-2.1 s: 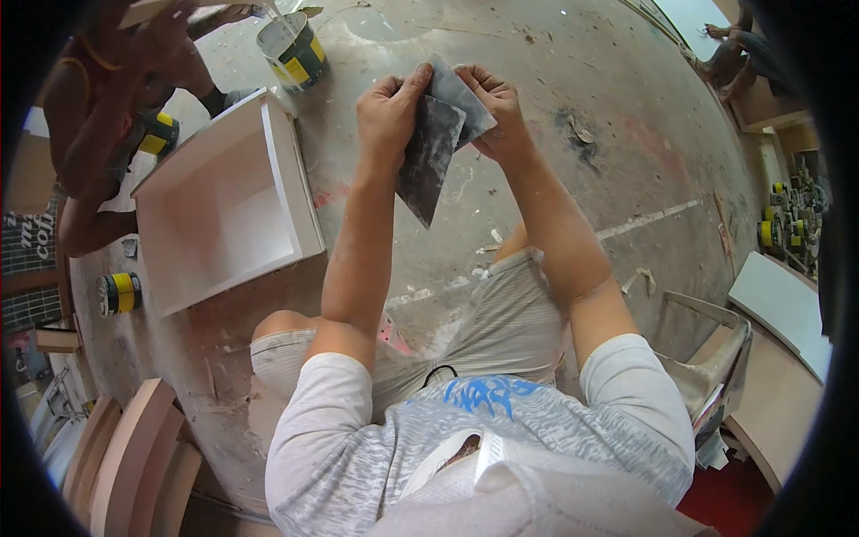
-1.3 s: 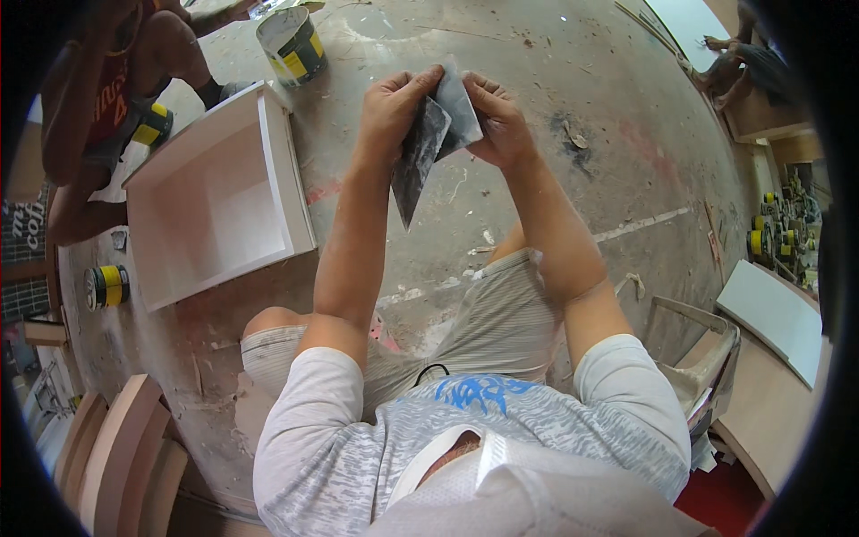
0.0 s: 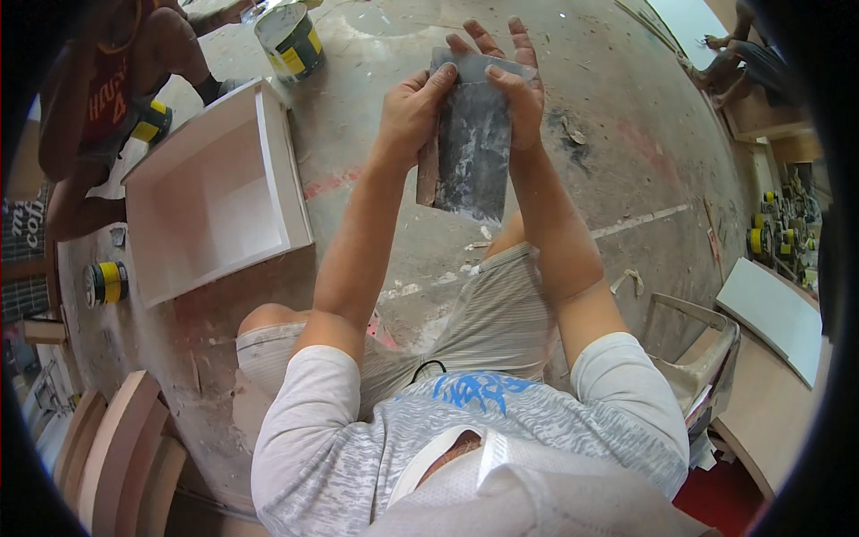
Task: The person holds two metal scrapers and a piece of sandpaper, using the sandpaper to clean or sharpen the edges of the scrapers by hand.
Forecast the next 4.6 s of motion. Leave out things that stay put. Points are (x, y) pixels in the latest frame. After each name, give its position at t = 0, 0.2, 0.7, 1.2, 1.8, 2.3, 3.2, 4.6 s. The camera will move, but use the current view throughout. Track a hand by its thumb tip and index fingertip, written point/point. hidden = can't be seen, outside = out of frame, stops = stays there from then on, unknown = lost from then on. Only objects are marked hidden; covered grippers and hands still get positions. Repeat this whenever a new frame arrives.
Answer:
larger metal scraper with wooden grip: (466, 150) (466, 147) (464, 148) (459, 138) (453, 149) (458, 135) (441, 158) (454, 80)
smaller metal scraper with wooden grip: (481, 72) (471, 68) (472, 67) (457, 64) (468, 70) (455, 63) (476, 79) (419, 64)
left hand: (449, 68)/(463, 79) (443, 66)/(455, 78) (445, 67)/(455, 80) (437, 64)/(447, 77) (443, 67)/(451, 83) (434, 62)/(444, 75) (434, 65)/(452, 81) (406, 119)/(426, 60)
right hand: (495, 73)/(511, 21) (492, 67)/(516, 26) (488, 64)/(524, 24) (482, 60)/(515, 35) (480, 62)/(501, 29) (480, 52)/(498, 35) (486, 67)/(472, 69) (462, 64)/(463, 54)

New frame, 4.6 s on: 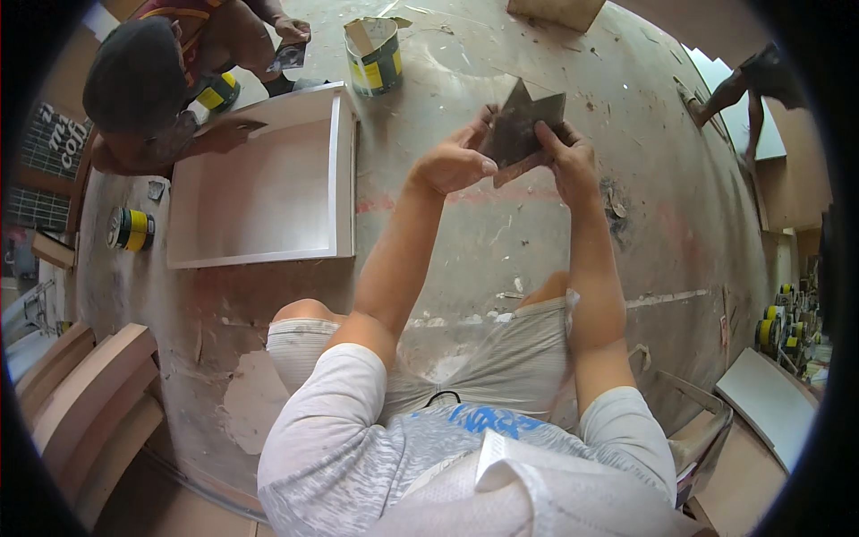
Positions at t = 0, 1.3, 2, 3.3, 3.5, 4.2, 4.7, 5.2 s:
larger metal scraper with wooden grip: (529, 138) (519, 205) (521, 197) (509, 218) (515, 209) (504, 233) (492, 248) (516, 222)
smaller metal scraper with wooden grip: (509, 118) (498, 157) (497, 158) (492, 169) (494, 161) (489, 160) stops
left hand: (488, 166)/(514, 115) (502, 120)/(532, 124) (491, 114)/(529, 126) (498, 134)/(525, 161) (482, 114)/(527, 142) (454, 121)/(509, 131) (443, 128)/(494, 112) (456, 109)/(512, 107)
right hand: (541, 126)/(541, 115) (520, 151)/(533, 150) (518, 155)/(521, 151) (510, 163)/(511, 155) (510, 159)/(513, 153) (488, 180)/(492, 174) (480, 184)/(480, 180) (505, 166)/(507, 162)

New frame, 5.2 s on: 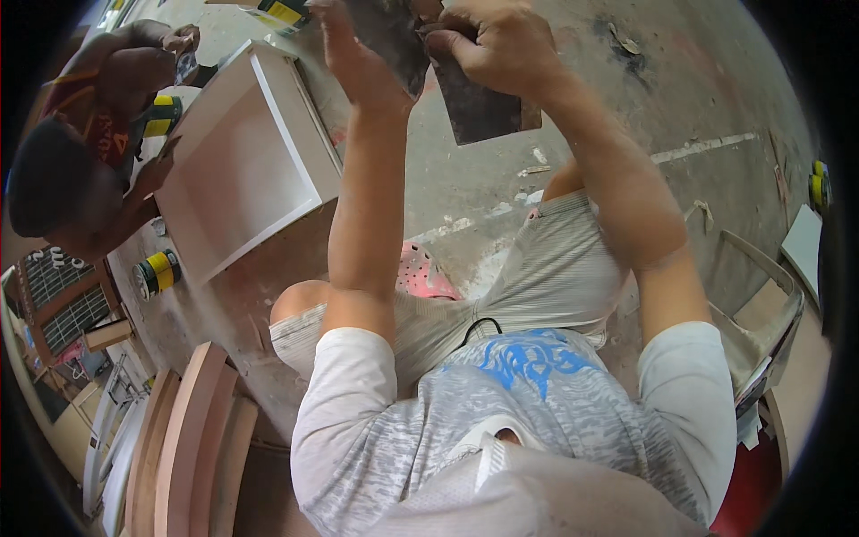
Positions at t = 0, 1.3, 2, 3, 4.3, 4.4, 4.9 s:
larger metal scraper with wooden grip: (486, 97) (425, 163) (447, 141) (496, 70) (495, 74) (490, 83) (464, 121)
smaller metal scraper with wooden grip: (391, 36) (355, 28) (378, 32) (446, 13) (429, 23) (432, 24) (424, 23)
left hand: (301, 10)/outside (271, 42)/(277, 9) (286, 18)/outside outside (336, 2)/outside (344, 4)/outside (350, 12)/outside
right hand: (436, 34)/(441, 27) (396, 75)/(400, 86) (421, 61)/(435, 61) outside (460, 14)/(471, 6) (449, 31)/(457, 18) (423, 60)/(427, 48)

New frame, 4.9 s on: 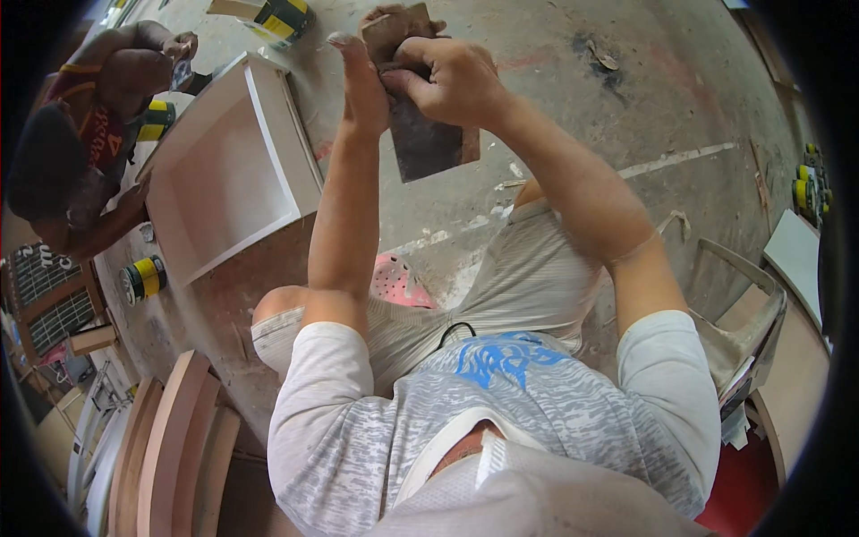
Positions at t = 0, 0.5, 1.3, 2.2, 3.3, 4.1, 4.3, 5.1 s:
larger metal scraper with wooden grip: (434, 134) (467, 93) (433, 145) (440, 123) (463, 100) (417, 165) (408, 162) (469, 90)
smaller metal scraper with wooden grip: (397, 43) (388, 46) (378, 53) (401, 35) (402, 53) (366, 46) (372, 41) (428, 58)
left hand: (330, 34)/(414, 15) (300, 16)/outside (273, 65)/(326, 3) (341, 28)/(403, 9) (366, 4)/outside (300, 25)/outside (310, 32)/outside (394, 28)/outside
right hand: (397, 78)/(401, 66) (439, 38)/(452, 38) (390, 99)/(396, 86) (400, 69)/(408, 58) (430, 48)/(444, 37) (389, 90)/(398, 95) (383, 81)/(387, 91) (431, 45)/(421, 60)

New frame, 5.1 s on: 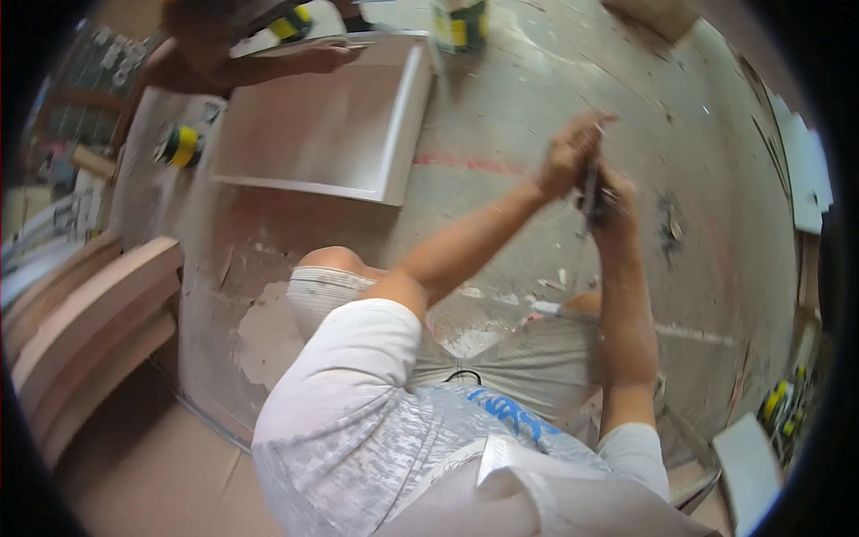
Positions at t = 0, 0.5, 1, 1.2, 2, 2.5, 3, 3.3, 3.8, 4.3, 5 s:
larger metal scraper with wooden grip: (600, 204) (633, 153) (603, 172) (584, 196) (611, 197) (563, 187) (572, 221) (594, 184) (637, 214) (587, 120) (576, 99)
smaller metal scraper with wooden grip: (592, 164) (563, 116) (551, 66) (554, 76) (630, 101) (607, 100) (599, 124) (637, 101) (697, 118) (623, 158) (560, 186)
left hand: (591, 127)/(606, 111) (555, 96)/(558, 95) (532, 68)/(533, 65) (537, 77)/(539, 71) (578, 144)/(576, 144) (484, 75)/(485, 69) (479, 99)/(476, 89) (461, 68)/(456, 56) (647, 181)/(654, 207) (552, 65)/(614, 90) (530, 63)/(605, 90)
right hand: (598, 155)/(582, 158) (674, 137)/(661, 141) (640, 139)/(639, 140) (598, 133)/(587, 133) (629, 129)/(623, 126) (609, 125)/(613, 128) (600, 144)/(603, 144) (641, 127)/(639, 134) (699, 147)/(703, 148) (642, 145)/(649, 142) (554, 169)/(586, 161)

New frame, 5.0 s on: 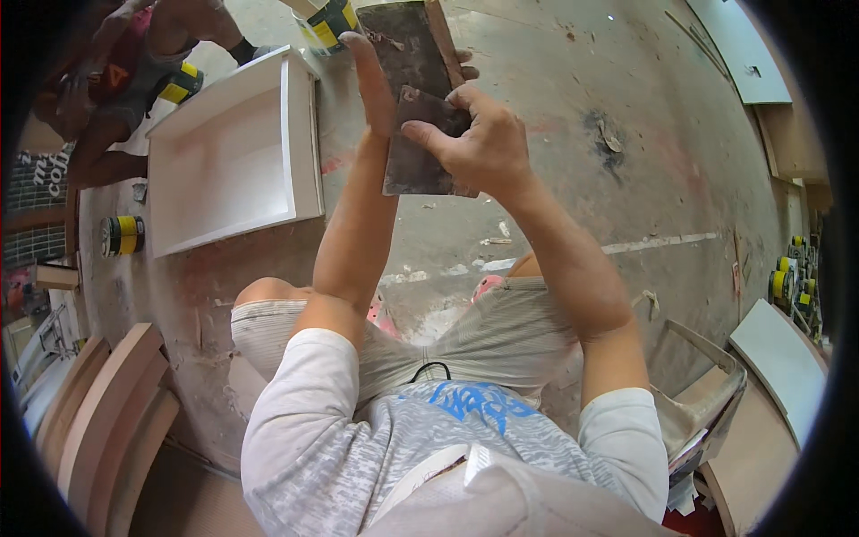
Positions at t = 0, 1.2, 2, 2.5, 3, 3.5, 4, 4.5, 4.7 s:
larger metal scraper with wooden grip: (408, 54) (452, 51) (401, 39) (435, 65) (447, 58) (456, 31) (511, 15) (516, 9) (501, 12)
smaller metal scraper with wooden grip: (429, 145) (522, 55) (527, 77) (529, 54) (500, 79) (503, 109) (514, 71) (503, 70) (498, 85)
left hand: (343, 43)/(441, 30) (427, 42)/(429, 35) (390, 32)/(391, 29) (409, 53)/(401, 38) (419, 52)/(403, 39) (448, 47)/(448, 49) (426, 46)/(436, 41) (485, 81)/(515, 82) (492, 89)/(524, 93)
right hand: (414, 131)/(450, 109) (538, 44)/(548, 42) (521, 76)/(526, 53) (544, 43)/(552, 35) (492, 39)/(479, 48) (507, 57)/(510, 65) (529, 30)/(512, 30) (536, 28)/(523, 28) (528, 30)/(523, 33)

